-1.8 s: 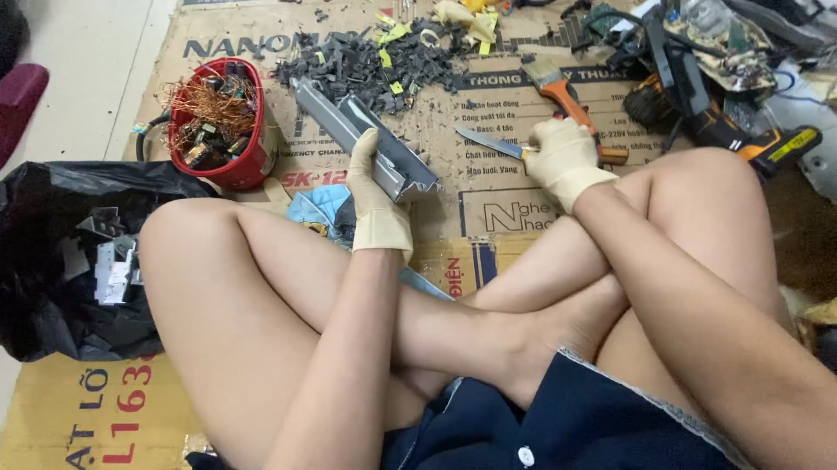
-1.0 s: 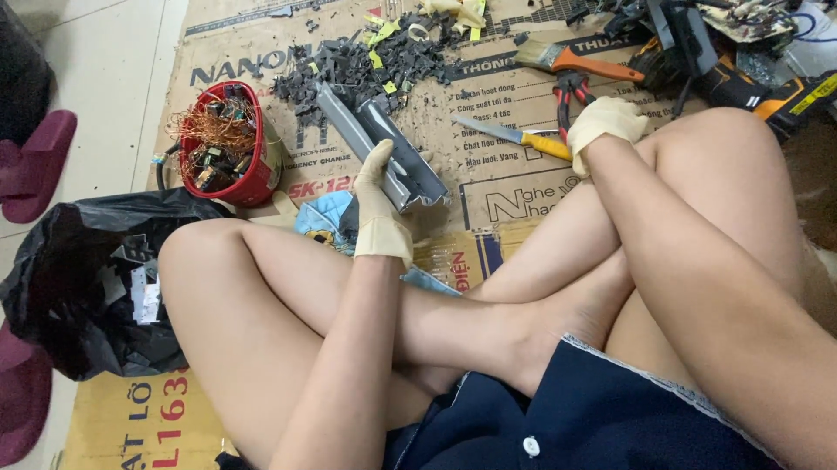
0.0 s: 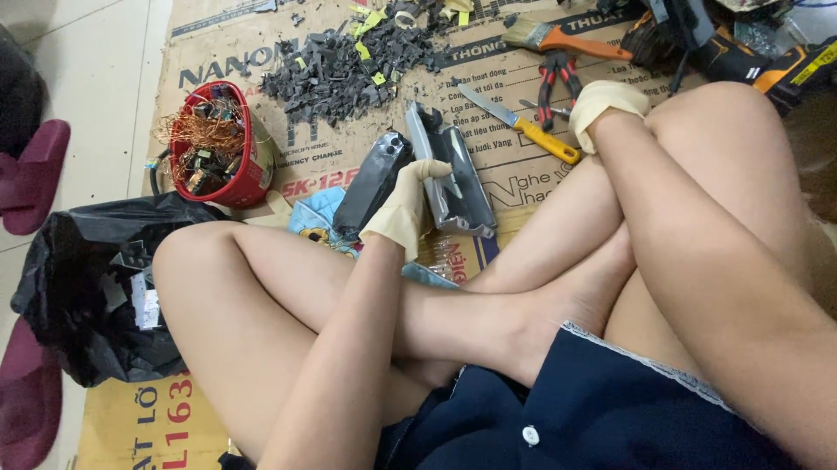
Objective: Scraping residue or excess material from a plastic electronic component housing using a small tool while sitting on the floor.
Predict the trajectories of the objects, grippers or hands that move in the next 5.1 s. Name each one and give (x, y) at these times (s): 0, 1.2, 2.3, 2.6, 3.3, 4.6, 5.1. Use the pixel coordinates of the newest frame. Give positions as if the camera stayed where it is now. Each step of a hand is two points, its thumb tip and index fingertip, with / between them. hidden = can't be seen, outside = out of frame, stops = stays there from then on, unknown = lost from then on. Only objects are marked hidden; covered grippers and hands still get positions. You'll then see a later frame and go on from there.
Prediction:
gray open component housing: (450, 170) (435, 175) (434, 173) (433, 174) (430, 173) (423, 171) (421, 169)
small orange-handled screwdriver: (569, 112) (462, 164) (460, 192) (456, 192) stops
left hand: (441, 169)/(457, 168) (431, 202)/(414, 195) (423, 199)/(416, 195) (424, 199)/(417, 195) (426, 198)/(417, 196) (437, 152)/(408, 185) (410, 127)/(414, 152)
right hand: (588, 120)/(601, 119) (470, 177)/(454, 168) (471, 190)/(479, 195) (467, 179)/(472, 192) (470, 186)/(472, 196) (456, 197)/(458, 200) (455, 198)/(453, 207)

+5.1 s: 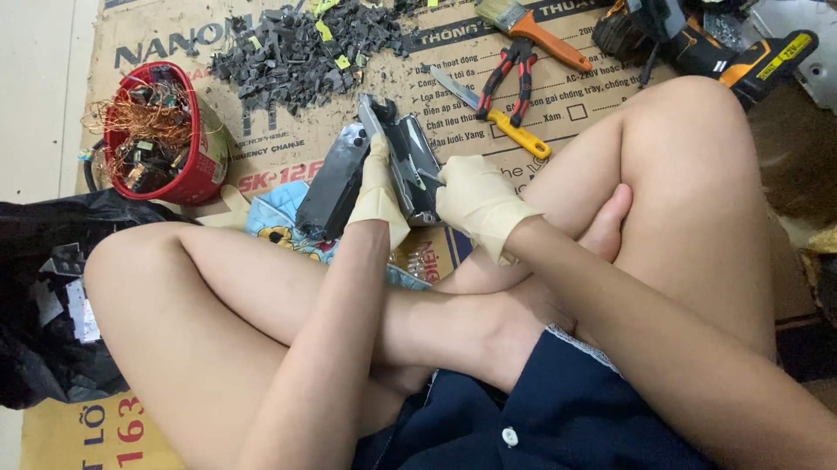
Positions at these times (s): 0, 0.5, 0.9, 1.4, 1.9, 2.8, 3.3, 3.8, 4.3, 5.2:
gray open component housing: (405, 158) (408, 157) (413, 160) (421, 156) (421, 154) (414, 158) (422, 156) (417, 155) (407, 154) (430, 162)
small orange-handled screwdriver: (438, 183) (441, 172) (448, 175) (467, 181) (453, 177) (451, 179) (460, 142) (461, 179) (443, 183) (447, 162)
left hand: (394, 113)/(397, 139) (392, 96)/(400, 124) (407, 111)/(412, 134) (401, 120)/(415, 135) (421, 127)/(425, 143) (414, 132)/(418, 147) (416, 128)/(431, 143) (423, 121)/(424, 147) (423, 125)/(417, 155) (424, 138)/(437, 155)
right hand: (443, 190)/(440, 199) (442, 185)/(439, 184) (450, 173)/(445, 172) (469, 190)/(469, 184) (458, 183)/(456, 182) (449, 185)/(443, 185) (454, 144)/(462, 142) (463, 182)/(460, 182) (443, 192)/(453, 200) (446, 167)/(445, 179)

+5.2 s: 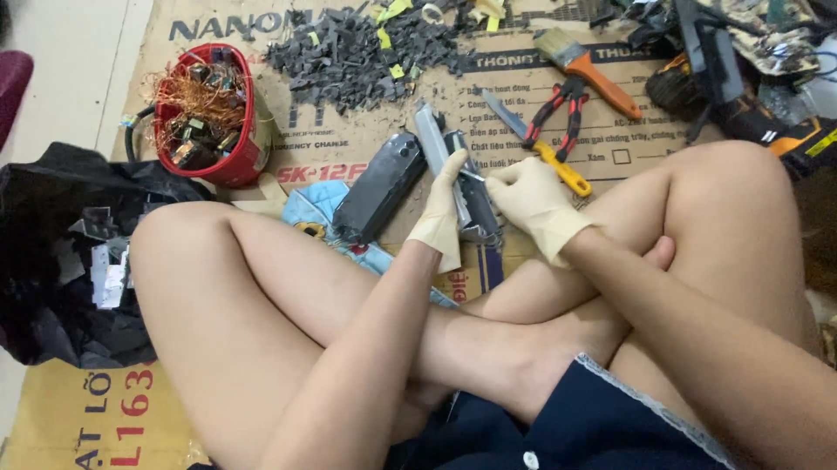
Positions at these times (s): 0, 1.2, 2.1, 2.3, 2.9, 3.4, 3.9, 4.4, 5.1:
gray open component housing: (460, 178) (453, 171) (454, 174) (453, 175) (448, 175) stops
small orange-handled screwdriver: (488, 181) (484, 180) (475, 194) (476, 193) (461, 164) (467, 185) (467, 176) (452, 165) (449, 130)
left hand: (461, 154)/(466, 172) (452, 197)/(429, 192) (456, 202)/(435, 201) (455, 201)/(434, 201) (453, 201)/(432, 201) (448, 200)/(430, 199) (451, 201)/(431, 200) (447, 197)/(427, 195) (446, 196)/(427, 196)
right hand: (487, 186)/(482, 197) (482, 188)/(479, 182) (476, 201)/(474, 190) (476, 202)/(475, 190) (467, 168)/(457, 169) (473, 190)/(467, 184) (474, 188)/(470, 188) (471, 185)/(464, 183) (465, 148)/(460, 150)

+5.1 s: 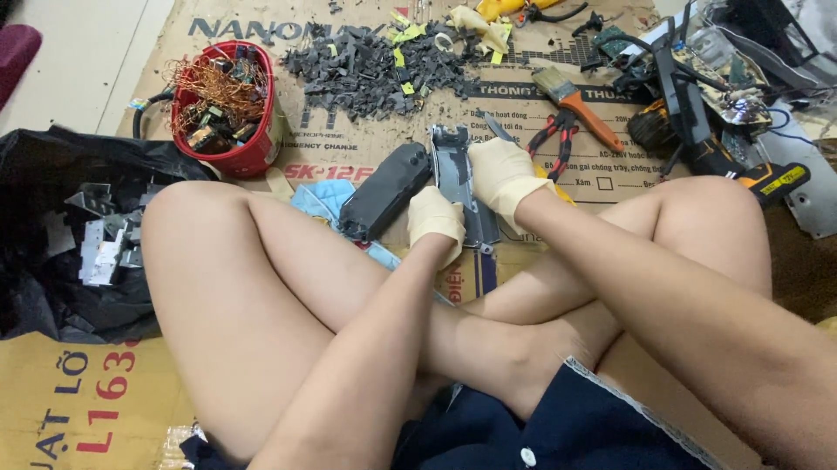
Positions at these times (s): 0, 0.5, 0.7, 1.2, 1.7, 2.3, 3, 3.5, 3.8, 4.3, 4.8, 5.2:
gray open component housing: (462, 187) (464, 186) (465, 189) (465, 189) (476, 188) (442, 87) (466, 179) (488, 186) (476, 186) (464, 182) (464, 183) (470, 193)
small orange-handled screwdriver: (471, 148) (495, 149) (496, 173) (511, 237) (543, 204) (622, 156) (628, 158) (600, 166) (578, 173) (483, 202) (467, 194) (475, 184)
left hand: (460, 207)/(440, 206) (461, 206)/(441, 206) (463, 208)/(442, 206) (461, 209)/(442, 208) (467, 206)/(448, 199) (419, 72)/(417, 71) (446, 153)/(442, 128) (471, 143)/(463, 114) (520, 199)/(467, 208) (456, 208)/(448, 210) stops
right hand: (484, 165)/(477, 167) (500, 154)/(495, 149) (500, 179)/(491, 175) (512, 239)/(506, 233) (547, 211)/(545, 198) (612, 164)/(605, 166) (616, 164)/(613, 162) (588, 170)/(586, 169) (571, 177)/(568, 176) (478, 204)/(473, 202) (464, 200)/(456, 201) (482, 187)/(475, 199)

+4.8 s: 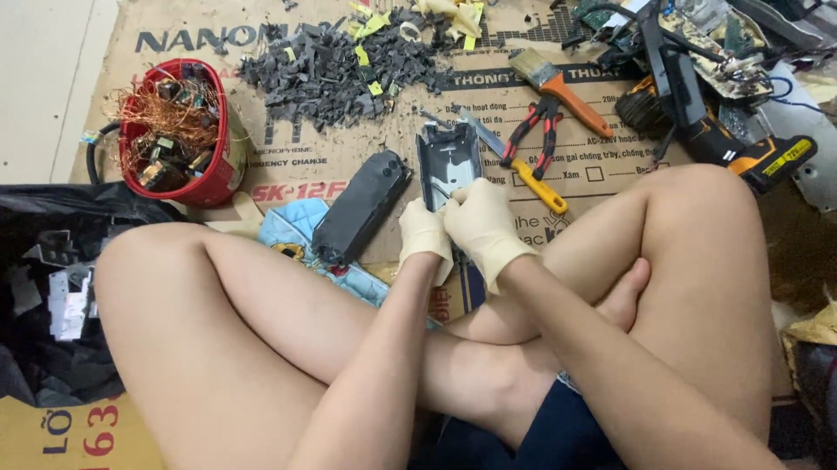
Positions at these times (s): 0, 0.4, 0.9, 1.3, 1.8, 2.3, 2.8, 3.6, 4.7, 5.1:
gray open component housing: (451, 180) (458, 190) (452, 187) (443, 172) (441, 165) (458, 191) (451, 208) (460, 195) (454, 189) (454, 187)
small orange-handled screwdriver: (452, 198) (461, 185) (450, 198) (457, 191) (467, 181) (478, 169) (428, 146) (413, 96) (457, 192) (454, 189)
right hand: (450, 206)/(442, 206) (468, 189)/(463, 202) (457, 190)/(450, 198) (442, 166)/(444, 173) (435, 160)/(430, 168) (478, 176)/(472, 165) (429, 166)/(423, 150) (417, 137)/(407, 125) (459, 196)/(456, 188) (455, 194)/(452, 186)

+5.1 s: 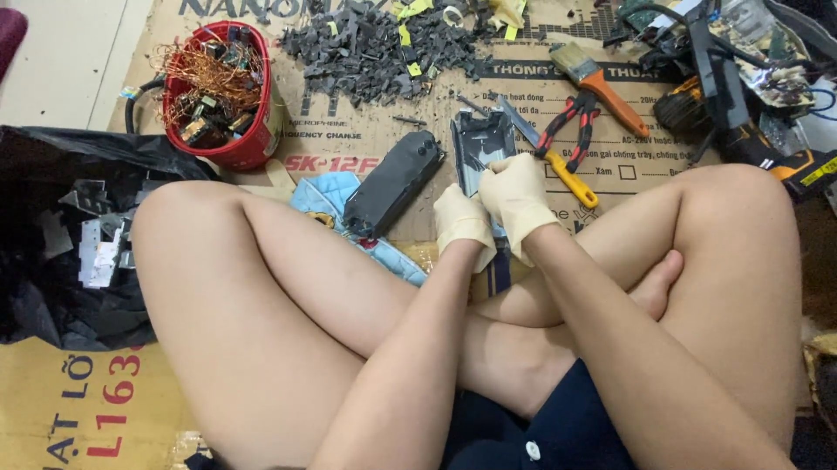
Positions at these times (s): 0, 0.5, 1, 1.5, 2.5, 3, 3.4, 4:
small orange-handled screwdriver: (489, 171) (487, 167) (487, 165) (478, 148) (499, 193) (501, 191) (503, 190) (508, 187)
right hand: (490, 176)/(486, 168) (491, 173)/(485, 165) (490, 165)/(485, 159) (476, 158)/(471, 159) (494, 197)/(495, 188) (497, 195)/(498, 185) (502, 195)/(502, 183) (509, 194)/(504, 180)

